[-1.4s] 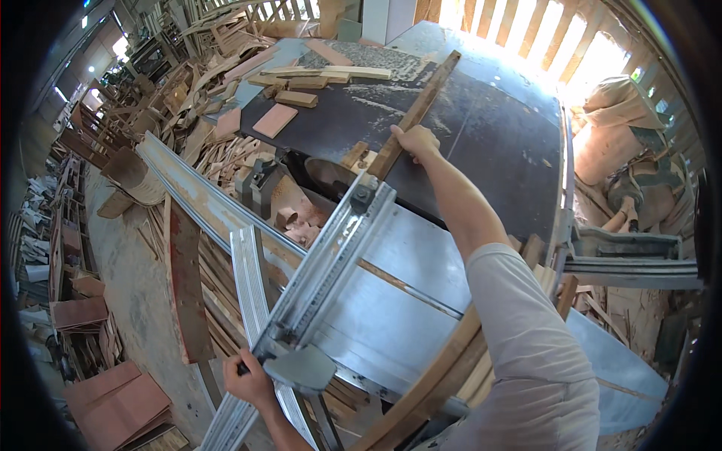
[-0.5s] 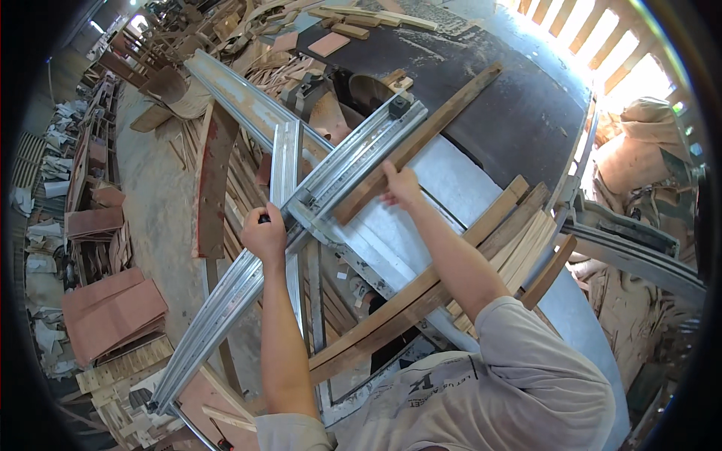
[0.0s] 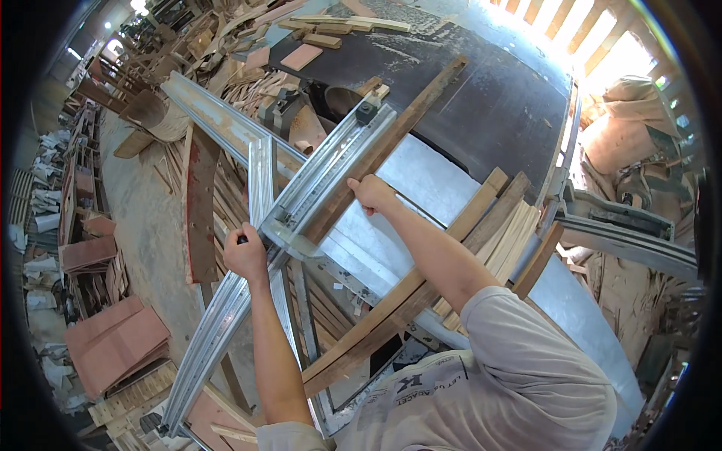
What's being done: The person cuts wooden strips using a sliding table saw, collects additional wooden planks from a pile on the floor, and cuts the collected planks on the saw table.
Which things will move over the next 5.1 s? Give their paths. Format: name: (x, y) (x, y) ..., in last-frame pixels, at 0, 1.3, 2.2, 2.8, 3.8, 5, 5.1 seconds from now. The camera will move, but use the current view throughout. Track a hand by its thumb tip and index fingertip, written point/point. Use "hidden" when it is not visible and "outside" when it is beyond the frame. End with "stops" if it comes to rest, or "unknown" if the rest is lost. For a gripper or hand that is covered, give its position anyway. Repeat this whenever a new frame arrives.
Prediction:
sliding saw table with aluminium fence: (355, 220) (381, 213) (395, 220) (391, 223) (360, 228) stops
brown wooden strip: (387, 143) (368, 174) (537, 313) (532, 308) (553, 284) stops
long tan wooden strip: (400, 293) (400, 293) (400, 293) (400, 293) (400, 293) (476, 195) (460, 213)
bundle of short pale and brown wooden strips: (508, 248) (508, 248) (508, 248) (508, 248) (499, 270) (506, 251) (506, 251)
left hand: (245, 223)/(246, 232) (244, 219)/(241, 228) (244, 215)/(238, 219) (245, 217)/(239, 220) (305, 332)/(296, 325) (330, 334)/(334, 322) (335, 322)/(346, 312)
right hand: (350, 181)/(365, 206) (350, 178)/(358, 187) (538, 299)/(552, 294) (532, 302)/(549, 287) (471, 288)/(480, 269) (632, 36)/(608, 34) (575, 54)/(548, 55)

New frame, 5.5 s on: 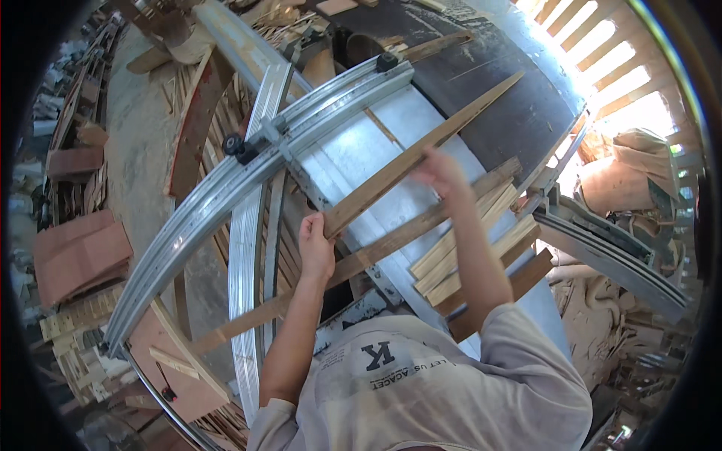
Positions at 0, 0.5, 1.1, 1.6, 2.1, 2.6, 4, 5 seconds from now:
sliding saw table with aluminium fence: (350, 147) (350, 147) (344, 148) (346, 149) (344, 154) (350, 147) (350, 147) (337, 166)
long tan wooden strip: (417, 152) (409, 102) (397, 88) (357, 113) (353, 119) (479, 204) (532, 239) (532, 239)
long dark wooden strip: (367, 257) (367, 257) (367, 257) (367, 257) (367, 257) (360, 260) (405, 178) (399, 96)
left hand: (314, 215)/(321, 217) (229, 138)/(223, 140) (250, 123)/(238, 143) (247, 127)/(238, 148) (252, 129)/(241, 150) (289, 309)/(277, 281) (279, 299)/(307, 274) (242, 139)/(235, 145)
right hand: (421, 147)/(413, 152) (369, 118)/(367, 127) (349, 116)/(353, 144) (348, 114)/(351, 140) (348, 117)/(354, 138) (478, 188)/(477, 206) (460, 135)/(449, 136) (348, 120)/(352, 144)

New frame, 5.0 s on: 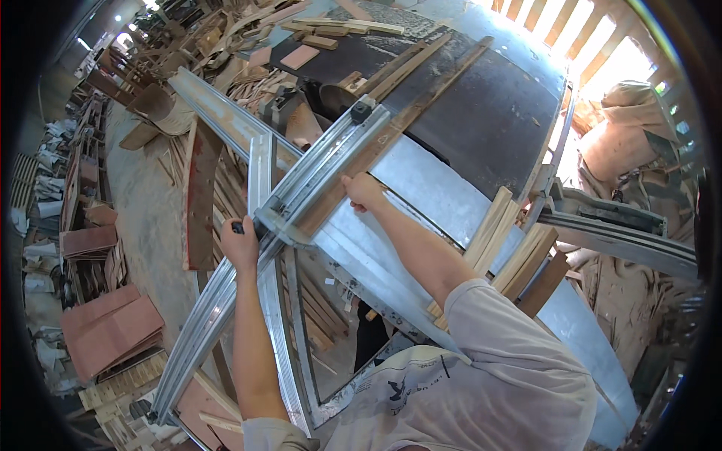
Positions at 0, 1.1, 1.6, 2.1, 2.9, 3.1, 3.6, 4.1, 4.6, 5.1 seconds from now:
sliding saw table with aluminium fence: (344, 220) (342, 206) (348, 201) (345, 195) (353, 219) (356, 213) (357, 209) (341, 207) stops
long dark wooden strip: (389, 135) (347, 172) (363, 174) (506, 281) hidden hidden hidden hidden (525, 245) (525, 245)
bunch of brown wooden offcuts: (400, 68) (400, 68) (400, 68) (400, 68) (412, 73) (448, 88) (460, 106) stops
left hand: (248, 216)/(243, 222) (245, 215)/(238, 215) (247, 215)/(241, 215) (246, 218)/(240, 218) (234, 216)/(238, 236) (234, 212)/(238, 232) (239, 212)/(242, 229) (450, 157)/(440, 137) (449, 125)/(431, 116) (430, 131)/(419, 128)
right hand: (345, 174)/(354, 197) (339, 167)/(346, 192) (355, 175)/(358, 189) (532, 273)/(539, 279) (439, 88)/(403, 66) (472, 113)/(437, 83) (481, 133)/(442, 103) (467, 142)/(473, 141) (452, 140)/(453, 146) (440, 148)/(440, 148)

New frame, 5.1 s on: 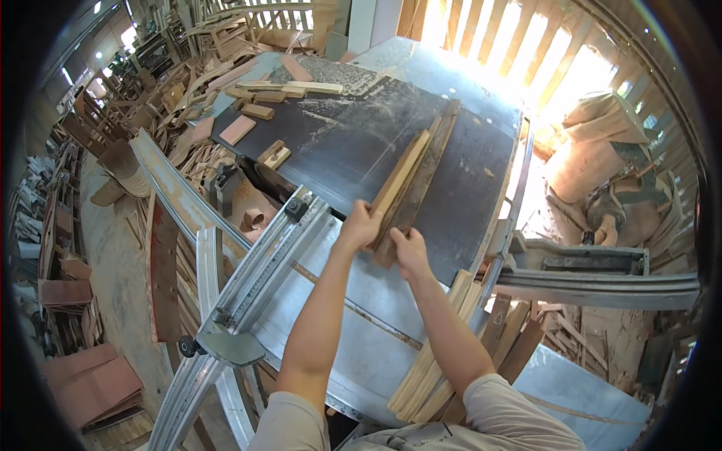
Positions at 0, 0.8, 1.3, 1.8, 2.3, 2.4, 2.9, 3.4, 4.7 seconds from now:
sliding saw table with aluminium fence: (288, 299) (288, 299) (288, 299) (283, 306) (280, 309) (280, 307) (279, 300) (288, 299) (315, 313)
bunch of brown wooden offcuts: (412, 180) (386, 239) (346, 226) (349, 217) (351, 218) (351, 215) (332, 236) (329, 240) (247, 193)
left hand: (376, 214)/(365, 209) (340, 298)/(321, 285) (297, 280)/(275, 267) (316, 268)/(270, 240) (317, 268)/(271, 243) (317, 268)/(270, 243) (315, 268)/(268, 243) (321, 268)/(303, 251) (168, 374)/(127, 321)
right hand: (389, 232)/(390, 229) (379, 279)/(400, 262) (342, 260)/(348, 275) (327, 250)/(344, 274) (325, 250)/(341, 273) (326, 249)/(340, 271) (324, 247)/(342, 272) (329, 252)/(343, 274) (323, 203)/(308, 195)

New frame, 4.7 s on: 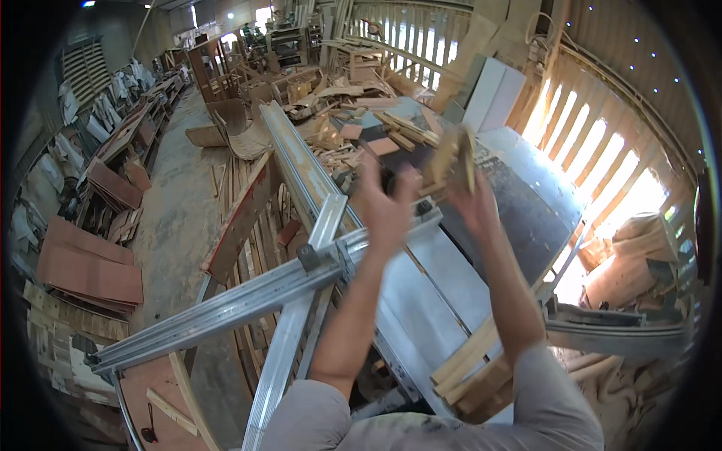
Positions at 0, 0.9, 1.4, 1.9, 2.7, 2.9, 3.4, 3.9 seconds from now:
bundle of short pale and brown wooden strips: (474, 366) (474, 366) (474, 366) (474, 366) (474, 366) (495, 355) (476, 358) (470, 367)
right hand: (476, 184)/(463, 182) (404, 435)/(410, 428) (423, 402)/(418, 387) (421, 401)/(423, 386) (520, 397)/(511, 402) (506, 371)/(512, 369) (500, 368)/(495, 361) (490, 356)/(478, 357)

